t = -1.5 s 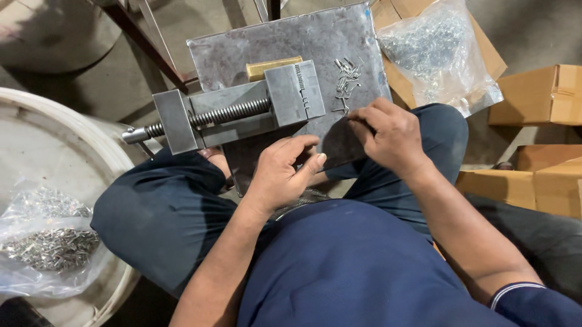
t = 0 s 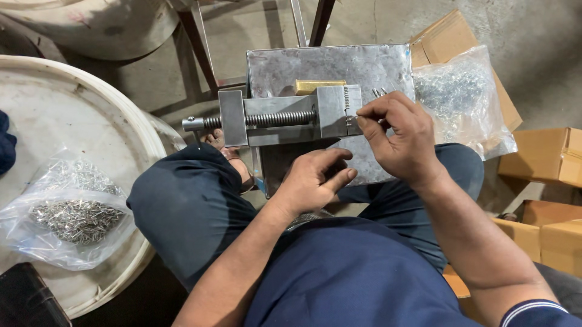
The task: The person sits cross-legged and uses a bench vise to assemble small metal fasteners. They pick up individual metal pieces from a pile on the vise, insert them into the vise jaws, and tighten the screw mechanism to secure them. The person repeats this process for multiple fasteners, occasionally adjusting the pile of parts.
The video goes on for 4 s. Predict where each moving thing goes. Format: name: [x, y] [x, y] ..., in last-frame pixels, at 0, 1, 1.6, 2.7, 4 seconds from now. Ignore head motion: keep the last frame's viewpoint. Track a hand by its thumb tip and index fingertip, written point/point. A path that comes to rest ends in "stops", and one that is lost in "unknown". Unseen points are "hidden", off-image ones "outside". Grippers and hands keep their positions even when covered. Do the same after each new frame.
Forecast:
small metal pin: [367, 135] [367, 135] [371, 143] [359, 161] [355, 167]
left hand: [353, 174]/[350, 157] [352, 177]/[348, 159] [353, 178]/[349, 161] [354, 171]/[355, 163] [348, 174]/[345, 173]
right hand: [361, 118]/[364, 115] [392, 141]/[393, 135] [381, 153]/[380, 147] [363, 158]/[369, 158] [359, 165]/[365, 168]

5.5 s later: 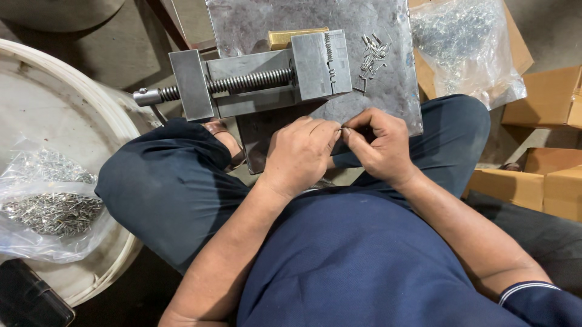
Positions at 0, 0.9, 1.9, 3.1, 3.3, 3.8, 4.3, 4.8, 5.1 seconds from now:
small metal pin: [341, 129] [344, 125] [340, 72] [338, 71] [337, 72] [340, 73] [339, 70] [349, 117] [343, 123]
left hand: [338, 134]/[336, 131] [340, 135]/[337, 122] [341, 132]/[337, 119] [344, 134]/[340, 120] [344, 133]/[340, 119] [344, 133]/[339, 118] [344, 132]/[340, 118] [335, 121]/[343, 135] [332, 123]/[338, 138]
right hand: [347, 130]/[351, 128] [352, 126]/[353, 122] [350, 70]/[352, 65] [346, 76]/[345, 66] [345, 77]/[345, 70] [350, 79]/[347, 71] [348, 76]/[350, 70] [361, 117]/[359, 114] [352, 122]/[351, 120]

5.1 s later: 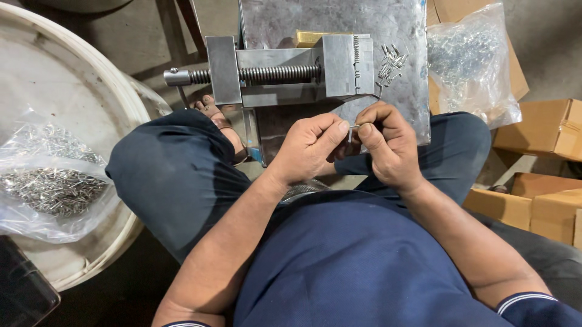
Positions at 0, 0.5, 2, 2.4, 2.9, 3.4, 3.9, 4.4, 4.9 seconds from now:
small metal pin: [355, 127] [350, 129] [363, 76] hidden hidden hidden hidden hidden hidden
small metal pin: hidden hidden hidden hidden hidden hidden [342, 118] [357, 121] [364, 88]
left hand: [345, 125]/[348, 141] [344, 128]/[344, 140] [352, 130]/[353, 130] [353, 130]/[352, 127] [348, 137]/[345, 126] [346, 132]/[339, 122] [344, 123]/[338, 123] [352, 120]/[350, 122] [358, 125]/[355, 111]
right hand: [364, 127]/[363, 125] [362, 130]/[358, 130] [371, 78]/[376, 73] [377, 74]/[375, 66] [380, 105]/[383, 99] [361, 105]/[366, 102] [346, 123]/[347, 116] [360, 126]/[362, 121] [378, 89]/[380, 83]

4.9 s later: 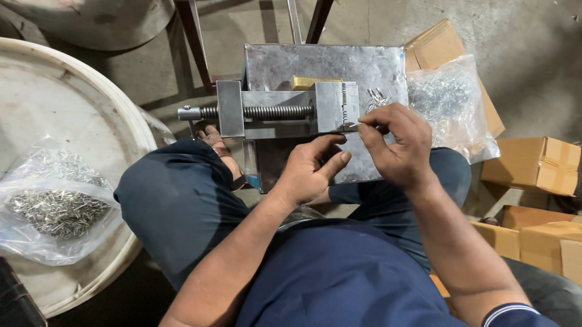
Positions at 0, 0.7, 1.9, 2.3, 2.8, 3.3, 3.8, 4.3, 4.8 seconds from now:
small metal pin: hidden hidden [359, 134] [368, 128] [348, 153] [351, 153] [350, 124] [351, 121] hidden
left hand: [347, 157]/[345, 144] [346, 159]/[342, 142] [343, 166]/[339, 151] [344, 166]/[341, 150] [350, 163]/[351, 154] [347, 161]/[349, 159] [350, 163]/[349, 151] [348, 163]/[347, 151] [344, 166]/[342, 153]
right hand: [363, 126]/[365, 121] [381, 119]/[381, 112] [364, 133]/[363, 124] [364, 132]/[367, 125] [354, 158]/[356, 150] [358, 152]/[360, 149] [358, 124]/[360, 123] [361, 124]/[360, 118] [383, 135]/[386, 127]

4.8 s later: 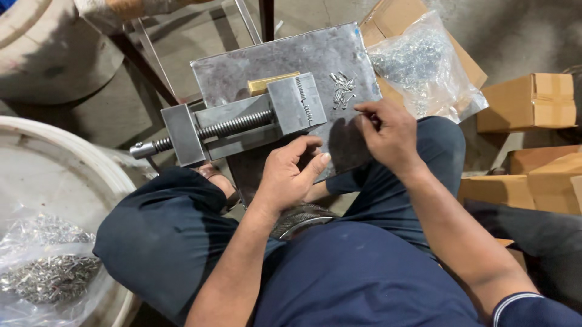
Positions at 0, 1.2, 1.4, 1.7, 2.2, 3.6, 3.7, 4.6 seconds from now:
small metal pin: hidden [350, 113] [350, 112] [349, 125] [330, 150] [313, 111] [313, 110] hidden
left hand: [326, 159]/[321, 145] [327, 160]/[321, 146] [327, 159]/[322, 146] [328, 159]/[323, 142] [326, 154]/[326, 158] [332, 154]/[329, 142] stops
right hand: [360, 116]/[361, 107] [353, 121]/[354, 115] [351, 121]/[353, 115] [350, 130]/[353, 129] [337, 153]/[336, 147] [323, 110]/[325, 106] [322, 109]/[324, 105] [368, 88]/[364, 81]

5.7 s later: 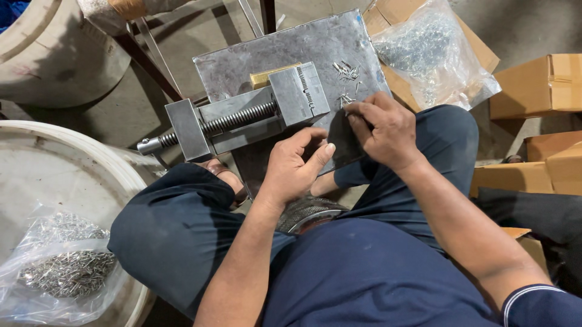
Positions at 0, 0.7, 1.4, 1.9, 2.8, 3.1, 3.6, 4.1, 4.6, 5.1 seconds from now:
small metal pin: hidden hidden [349, 119] [345, 111] [333, 135] [327, 105] [320, 99] hidden hidden hidden
left hand: [332, 148]/[328, 137] [332, 149]/[327, 136] [334, 149]/[330, 137] [334, 148]/[329, 135] [328, 137]/[328, 142] [332, 138]/[332, 130] [338, 141]/[333, 129] [335, 142]/[331, 129] stops
right hand: [351, 117]/[348, 108] [349, 116]/[349, 104] [355, 125]/[356, 117] [348, 117]/[351, 113] [339, 135]/[338, 133] [338, 103]/[340, 100] [329, 96]/[331, 94] [340, 96]/[337, 89] [360, 112]/[362, 102] [354, 115]/[351, 109]

